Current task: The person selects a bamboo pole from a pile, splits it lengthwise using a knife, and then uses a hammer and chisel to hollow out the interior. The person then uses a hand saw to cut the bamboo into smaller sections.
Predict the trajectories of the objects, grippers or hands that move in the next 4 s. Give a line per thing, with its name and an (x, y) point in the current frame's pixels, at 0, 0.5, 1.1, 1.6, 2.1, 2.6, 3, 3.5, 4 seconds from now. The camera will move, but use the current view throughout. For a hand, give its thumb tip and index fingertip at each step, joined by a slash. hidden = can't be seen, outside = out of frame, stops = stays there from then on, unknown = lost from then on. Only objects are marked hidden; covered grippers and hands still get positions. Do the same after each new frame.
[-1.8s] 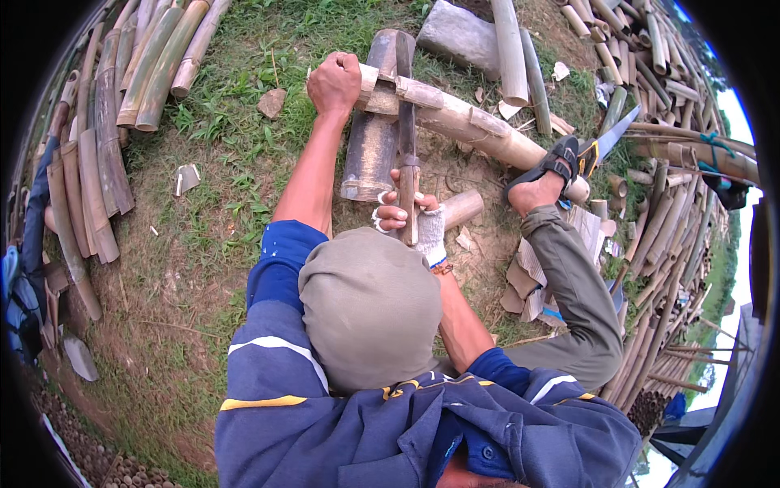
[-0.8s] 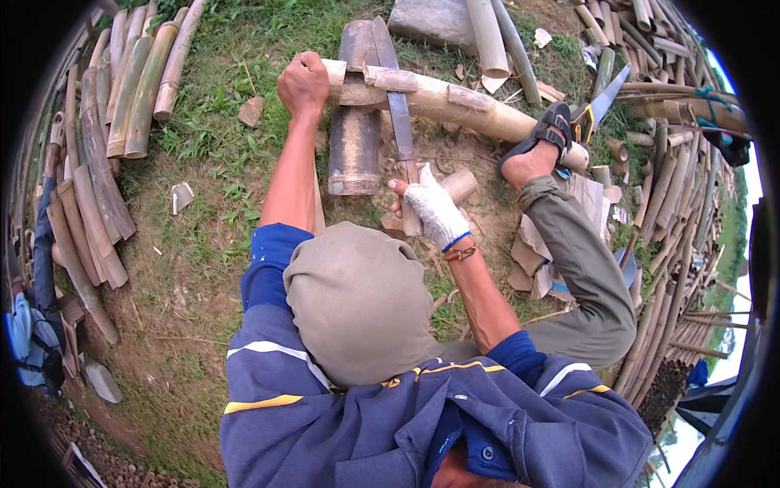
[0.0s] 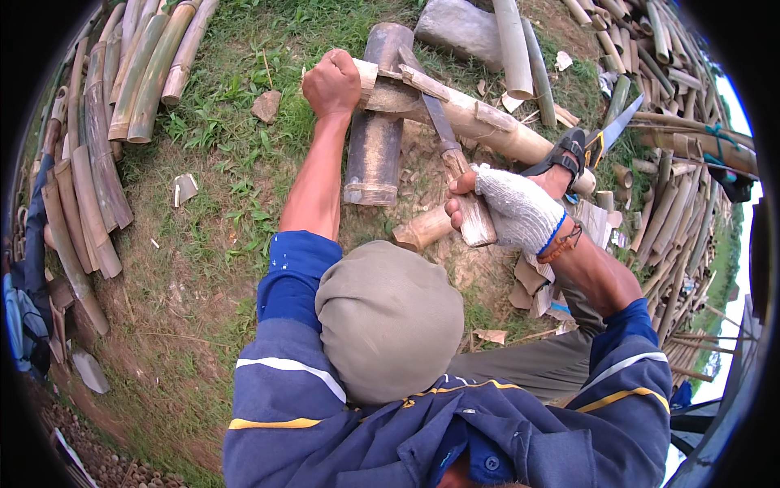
machete with wooden handle: (447, 140) (439, 196) (458, 203) (476, 176) (446, 154) (466, 148) (463, 137) (464, 134) (448, 146)
thick notched bamboo pole: (469, 117) (477, 121) (488, 127) (485, 126) stops
left hand: (337, 52)/(345, 57) (335, 52)/(337, 56) (422, 97)/(414, 74) (405, 93)/(401, 77) (402, 92)/(402, 79) (403, 99)/(402, 79) (356, 44)/(350, 59) (347, 42)/(347, 55) (345, 40)/(343, 49)
right hand: (455, 182)/(454, 190) (452, 269)/(462, 239) (455, 279)/(461, 255) (472, 224)/(450, 207) (439, 180)/(430, 182) (462, 165)/(452, 163) (460, 151)/(451, 155) (461, 134)/(453, 138) (445, 170)/(430, 166)

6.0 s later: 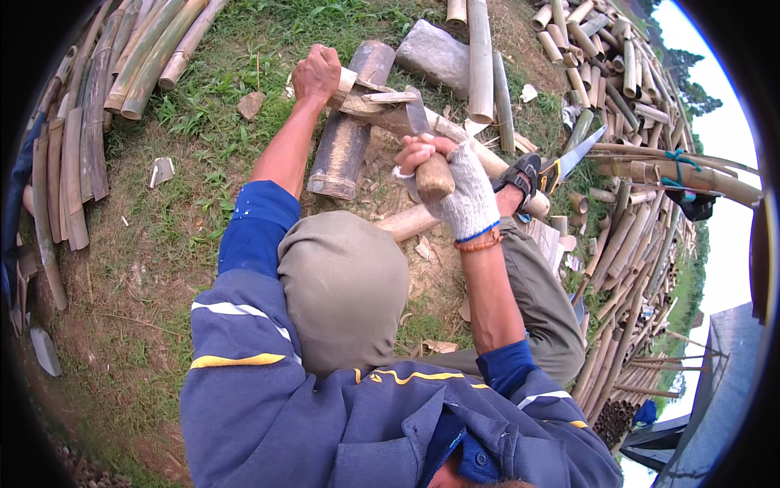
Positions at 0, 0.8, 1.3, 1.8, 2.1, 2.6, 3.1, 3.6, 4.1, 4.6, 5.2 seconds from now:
machete with wooden handle: (422, 128) (429, 130) (431, 128) (432, 153) (416, 174) (425, 166) (388, 156) (396, 165) (365, 150) (503, 230) (596, 313)
thick notched bamboo pole: (447, 132) (450, 131) (446, 131) (453, 139) (462, 144) (469, 150) (450, 138) stops
small split bamboo piece: (390, 98) (390, 98) (390, 98) (390, 98) (409, 101) (408, 103) (401, 107) (401, 107) (391, 109) (381, 112) (398, 122)
left hand: (336, 48)/(336, 54) (342, 47)/(339, 53) (340, 47)/(341, 55) (341, 47)/(338, 55) (380, 65)/(373, 59) (396, 111)/(375, 114) (320, 57)/(309, 51) (310, 61)/(312, 55) (307, 62)/(324, 62) (361, 115)/(347, 106) (368, 108)/(377, 104)
right hand: (425, 155)/(413, 149) (432, 144)/(422, 145) (442, 127)/(440, 135) (448, 180)/(426, 182) (407, 212)/(407, 206) (393, 191)/(406, 182) (391, 192)/(403, 178) (393, 201)/(409, 180) (367, 200)/(383, 173) (485, 272)/(494, 249) (564, 374)/(586, 348)

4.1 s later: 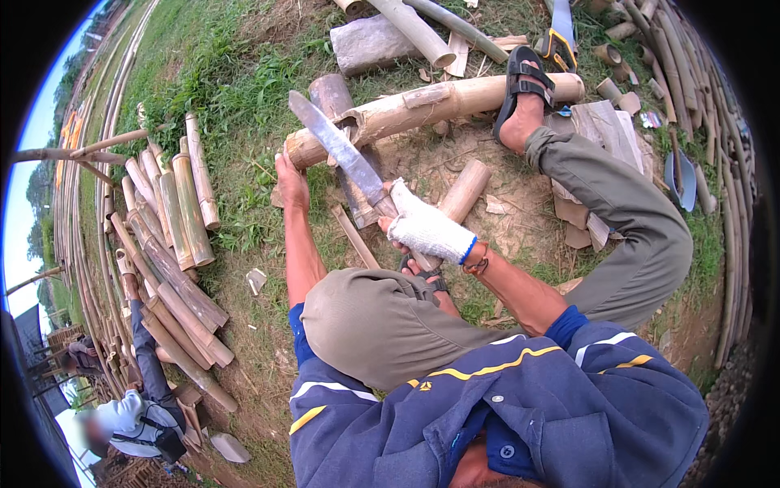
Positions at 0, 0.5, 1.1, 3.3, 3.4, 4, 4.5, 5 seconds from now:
machete with wooden handle: (363, 177) (520, 147) (669, 166) (553, 224) stops
hammer with wooden handle: (676, 162) (676, 162) (676, 162) (676, 162) (676, 162) (663, 189) (506, 173) (443, 213)
small split bamboo piece: (345, 138) (344, 144) (357, 143) (387, 170) (379, 178) (347, 207) (341, 213) (357, 212)
left hand: (274, 153)/(288, 138) (342, 153)/(328, 154) (335, 148)/(343, 135) (379, 197)/(377, 184) (375, 199)/(372, 187) (340, 217)/(346, 214) (328, 214)/(330, 205) (344, 190)/(337, 191)
right hand: (383, 220)/(386, 185) (523, 206)/(524, 173) (675, 264)/(687, 215) (624, 196)/(623, 188) (623, 192)/(623, 184) (649, 155)/(645, 156) (517, 183)/(489, 171) (445, 223)/(431, 209)

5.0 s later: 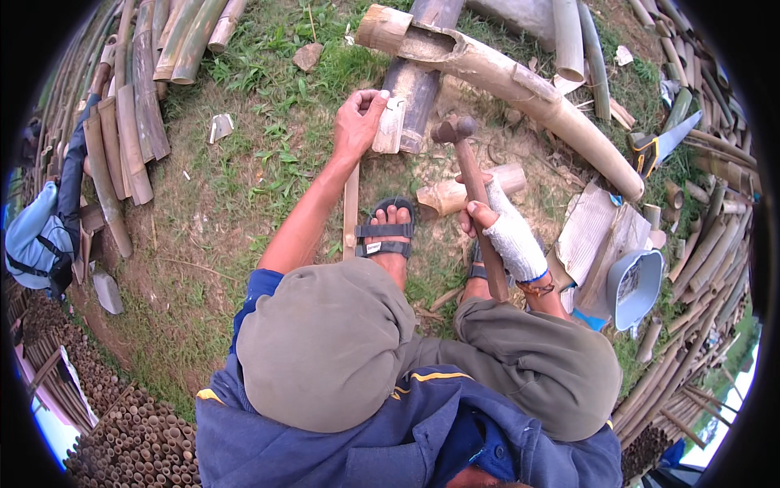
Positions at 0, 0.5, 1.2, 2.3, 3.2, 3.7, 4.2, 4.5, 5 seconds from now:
hammer with wooden handle: (475, 195) (456, 171) (431, 151) (436, 158) (442, 167) (446, 167) (440, 180) (479, 169) (509, 106)
small split bamboo piece: (389, 126) (389, 120) (381, 122) (382, 131) (380, 127) (374, 136) (377, 114) (387, 42) (415, 24)
left hand: (388, 95)/(376, 90) (402, 142)/(383, 107) (387, 138)/(374, 115) (375, 143)/(358, 118) (391, 146)/(371, 121) (384, 150)/(366, 126) (389, 129)/(366, 104) (395, 59)/(370, 35) (409, 35)/(412, 8)
right hand: (469, 204)/(461, 180) (455, 187)/(457, 154) (432, 161)/(436, 130) (433, 145)/(432, 127) (437, 155)/(433, 156) (440, 154)/(436, 151) (434, 165)/(432, 153) (473, 152)/(473, 140) (501, 102)/(501, 84)

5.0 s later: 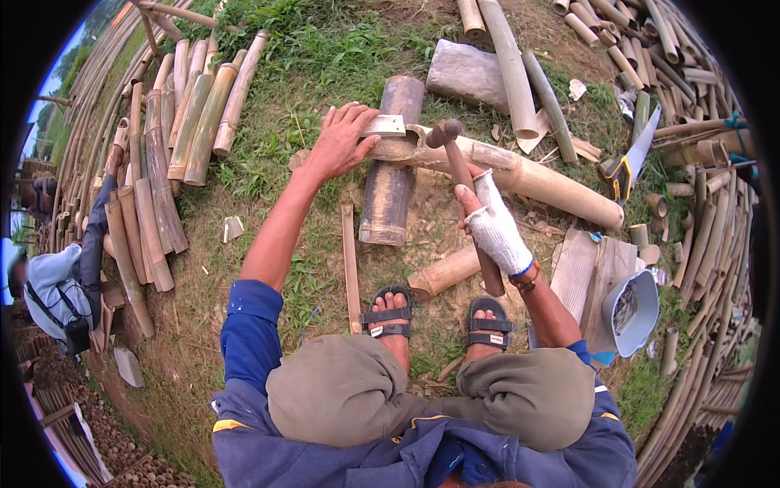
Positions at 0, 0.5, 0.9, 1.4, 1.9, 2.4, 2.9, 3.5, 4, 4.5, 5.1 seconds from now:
hammer with wooden handle: (466, 189) (464, 178) (467, 180) (467, 176) (472, 167) (478, 168) (471, 174) (484, 166) (493, 159) (467, 173) (487, 169)
small split bamboo piece: (381, 126) (412, 136) (408, 137) (408, 139) (410, 141) (423, 146) (427, 143) (424, 141) (423, 141) (425, 138) (417, 142)
left hand: (378, 138)/(377, 111) (411, 152)/(404, 122) (411, 151)/(404, 127) (416, 152)/(401, 130) (417, 151)/(399, 131) (431, 154)/(417, 131) (432, 158)/(417, 132) (432, 154)/(416, 131) (430, 156)/(415, 133) (431, 153)/(417, 134) (427, 154)/(407, 131)
right hand: (458, 187)/(459, 169) (456, 172)/(460, 154) (458, 179)/(462, 158) (459, 169)/(459, 153) (461, 158)/(465, 140) (471, 158)/(468, 140) (462, 162)/(460, 147) (476, 150)/(476, 136) (484, 145)/(486, 130) (465, 152)/(464, 141) (477, 151)/(476, 137)

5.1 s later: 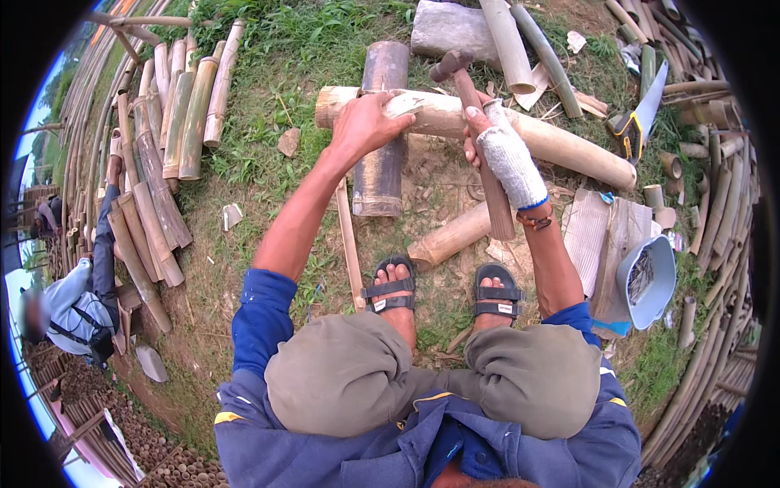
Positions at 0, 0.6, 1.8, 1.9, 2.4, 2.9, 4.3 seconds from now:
hammer with wooden handle: (478, 128) (464, 129) (454, 144) (461, 143) (458, 149) (443, 149) (463, 164)
small split bamboo piece: (401, 106) (394, 100) (385, 116) (393, 118) (395, 117) (394, 112) (386, 114)
left hand: (412, 117)/(390, 96) (403, 110)/(380, 92) (396, 123)/(374, 106) (403, 126)/(379, 107) (404, 127)/(382, 110) (404, 123)/(382, 108) (393, 129)/(369, 116)
right hand: (463, 109)/(463, 95) (453, 105)/(451, 89) (444, 128)/(444, 111) (456, 123)/(456, 107) (453, 124)/(448, 123) (437, 139)/(443, 116) (455, 139)/(455, 150)

